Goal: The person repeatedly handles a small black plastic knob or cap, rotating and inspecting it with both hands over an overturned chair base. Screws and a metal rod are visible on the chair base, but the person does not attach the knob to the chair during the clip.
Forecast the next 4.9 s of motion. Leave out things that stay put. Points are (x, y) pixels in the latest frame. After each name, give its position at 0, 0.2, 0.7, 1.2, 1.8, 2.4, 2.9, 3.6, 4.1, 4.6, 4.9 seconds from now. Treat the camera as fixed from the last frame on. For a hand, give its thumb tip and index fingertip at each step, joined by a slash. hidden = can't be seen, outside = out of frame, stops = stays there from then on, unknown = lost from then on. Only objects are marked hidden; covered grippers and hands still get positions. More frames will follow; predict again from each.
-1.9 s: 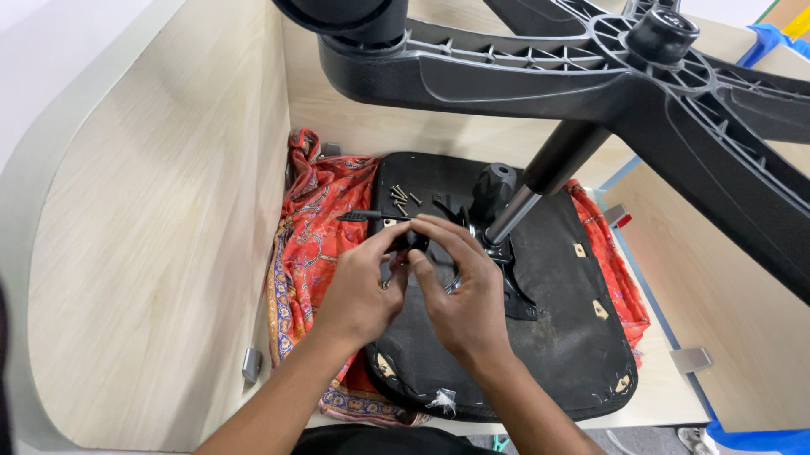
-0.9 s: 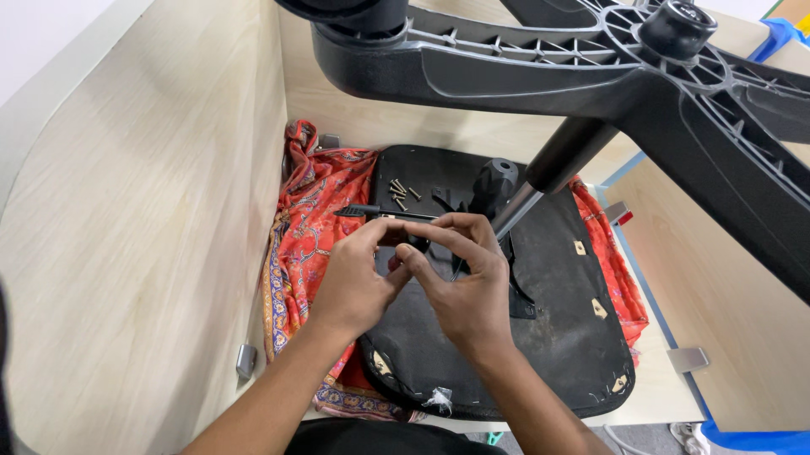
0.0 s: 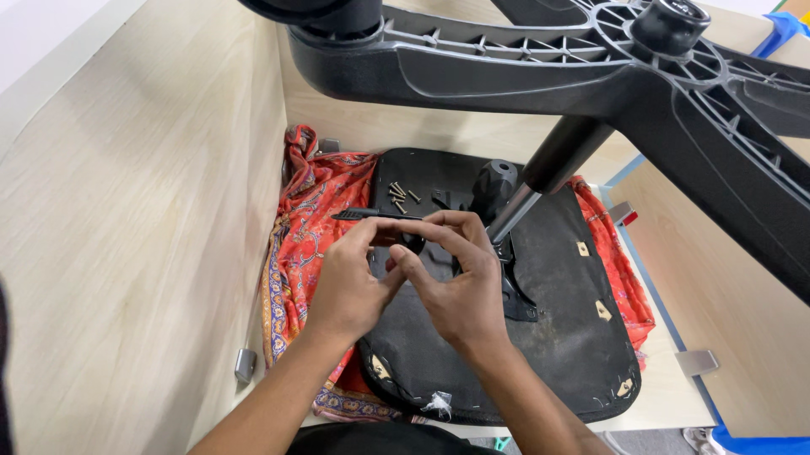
screwdriver with black and red knob-like handle: (405, 246) (403, 239) (404, 236) (404, 237) (413, 235) (415, 240) (426, 240) (422, 251) (411, 249) (410, 241) (399, 239)
left hand: (411, 258)/(400, 221) (415, 259)/(406, 217) (417, 253)/(409, 218) (418, 254)/(413, 214) (417, 251)/(411, 217) (422, 256)/(416, 220) (409, 243)/(417, 219) (436, 252)/(418, 219) (427, 249)/(405, 219) (423, 251)/(408, 215) (416, 251)/(401, 221)
right hand: (398, 251)/(405, 220) (409, 246)/(409, 211) (409, 240)/(418, 202) (407, 244)/(412, 206) (425, 238)/(420, 210) (429, 242)/(422, 213) (443, 239)/(437, 211) (429, 246)/(431, 222) (420, 245)/(419, 220) (412, 242)/(410, 214) (402, 239)/(409, 207)

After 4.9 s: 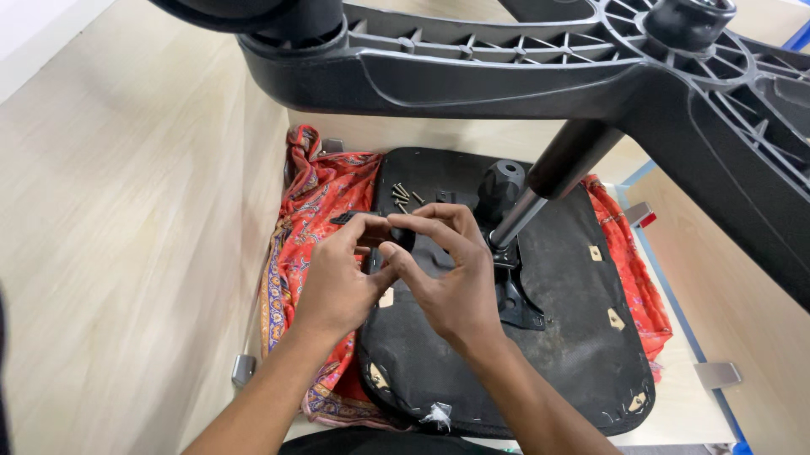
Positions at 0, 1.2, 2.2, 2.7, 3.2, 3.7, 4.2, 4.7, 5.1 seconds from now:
left hand: (405, 258)/(390, 227) (398, 259)/(397, 211) (404, 269)/(387, 232) (405, 266)/(382, 236) (408, 267)/(391, 228) (401, 272)/(392, 230) (395, 273)/(393, 228) (397, 273)/(391, 231) (395, 267)/(388, 226)
right hand: (387, 248)/(395, 214) (403, 244)/(397, 209) (393, 262)/(397, 222) (388, 267)/(396, 227) (385, 260)/(389, 233) (382, 262)/(385, 230) (388, 263)/(387, 223) (398, 254)/(390, 218) (388, 248)/(388, 213)

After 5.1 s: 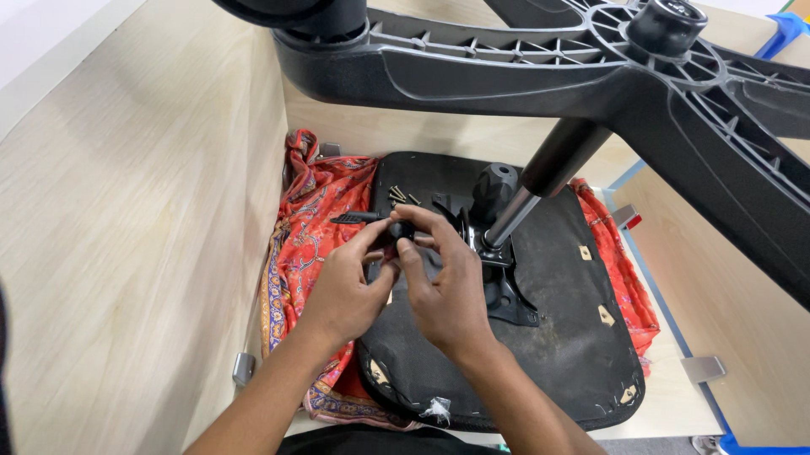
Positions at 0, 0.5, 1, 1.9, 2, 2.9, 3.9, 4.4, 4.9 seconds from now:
right hand: (400, 241)/(400, 208) (407, 237)/(403, 204) (400, 246)/(394, 214) (390, 253)/(393, 217) (397, 247)/(398, 208) (400, 250)/(404, 224) (389, 248)/(391, 221) (393, 249)/(390, 224) (385, 251)/(391, 223)

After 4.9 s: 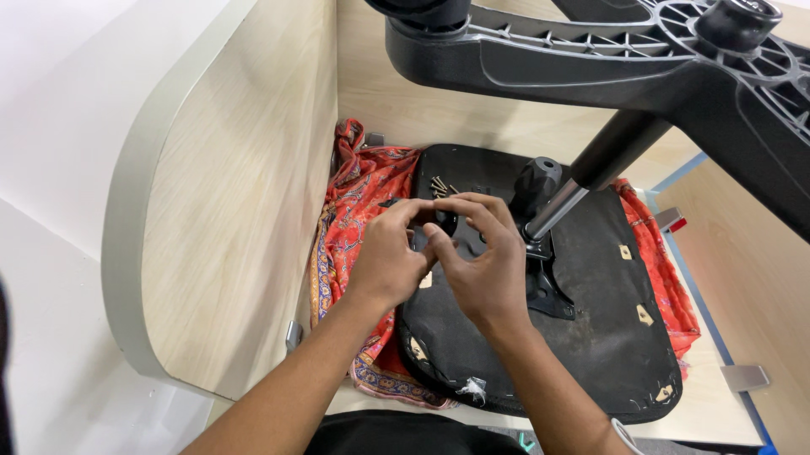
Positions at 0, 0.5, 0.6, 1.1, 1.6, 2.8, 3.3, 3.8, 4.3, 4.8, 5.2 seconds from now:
right hand: (433, 228)/(441, 202) (432, 232)/(440, 210) (434, 226)/(433, 200) (438, 223)/(438, 194) (444, 222)/(442, 191) (431, 227)/(435, 203) (432, 229)/(433, 199) (444, 218)/(445, 186) (446, 219)/(443, 193) (435, 226)/(439, 197) (449, 218)/(444, 191)

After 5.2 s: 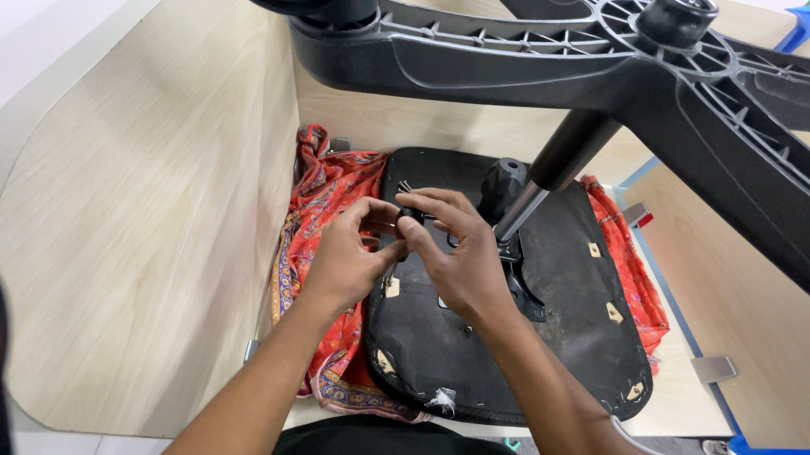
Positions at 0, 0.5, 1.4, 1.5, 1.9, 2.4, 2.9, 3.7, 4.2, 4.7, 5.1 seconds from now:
left hand: (410, 245)/(397, 218) (412, 244)/(399, 215) (411, 247)/(395, 214) (410, 244)/(405, 205) (413, 247)/(404, 211) (413, 247)/(411, 209) (410, 244)/(411, 208) (416, 248)/(410, 210) (418, 248)/(417, 210) (418, 245)/(413, 206) (419, 243)/(416, 203)

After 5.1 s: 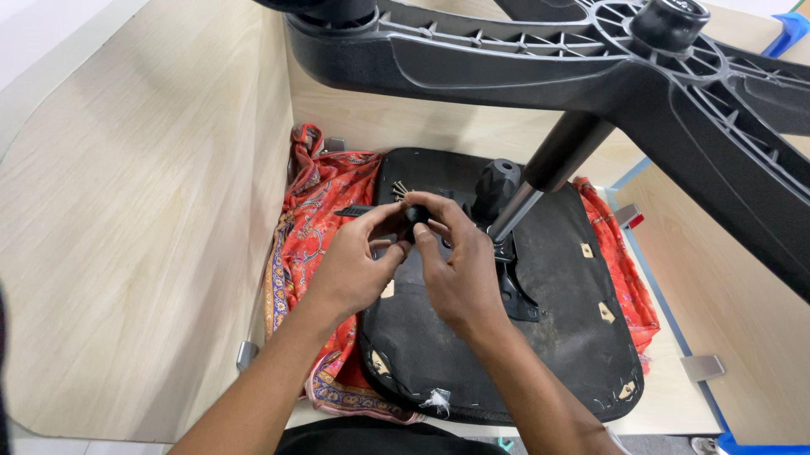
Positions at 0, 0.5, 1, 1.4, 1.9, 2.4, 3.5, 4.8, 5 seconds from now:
left hand: (415, 243)/(412, 204) (410, 246)/(402, 210) (407, 251)/(398, 220) (408, 253)/(397, 222) (416, 253)/(406, 219) (412, 246)/(410, 210) (408, 238)/(400, 209) (416, 244)/(409, 211) (408, 248)/(397, 216)
right hand: (414, 221)/(406, 193) (405, 229)/(404, 197) (393, 240)/(399, 212) (395, 238)/(399, 208) (402, 237)/(405, 209) (412, 220)/(410, 186) (398, 236)/(402, 211) (403, 227)/(408, 187) (392, 238)/(398, 202)

